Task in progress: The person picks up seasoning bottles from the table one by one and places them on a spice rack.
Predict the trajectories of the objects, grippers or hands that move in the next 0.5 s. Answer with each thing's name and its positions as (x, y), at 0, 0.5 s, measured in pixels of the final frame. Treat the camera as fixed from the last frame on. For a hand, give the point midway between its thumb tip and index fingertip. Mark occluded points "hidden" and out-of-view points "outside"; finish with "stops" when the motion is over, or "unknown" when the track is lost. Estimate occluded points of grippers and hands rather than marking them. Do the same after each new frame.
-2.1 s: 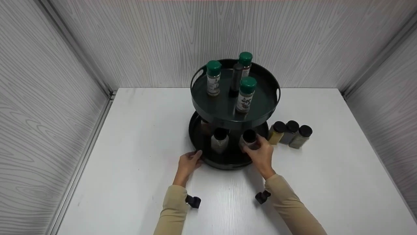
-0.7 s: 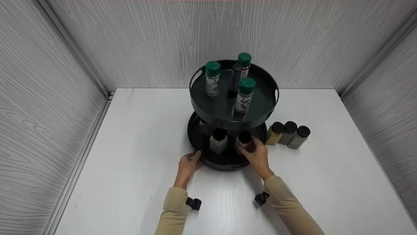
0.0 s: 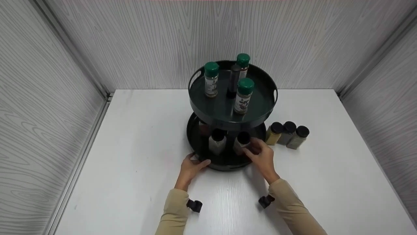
right hand: (244, 141) (257, 141)

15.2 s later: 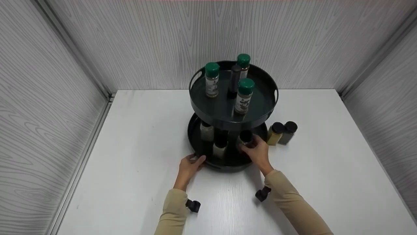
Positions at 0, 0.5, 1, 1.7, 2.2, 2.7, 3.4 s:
right hand: (241, 137) (241, 137) (243, 137) (249, 141) (259, 140) (266, 139) (272, 140)

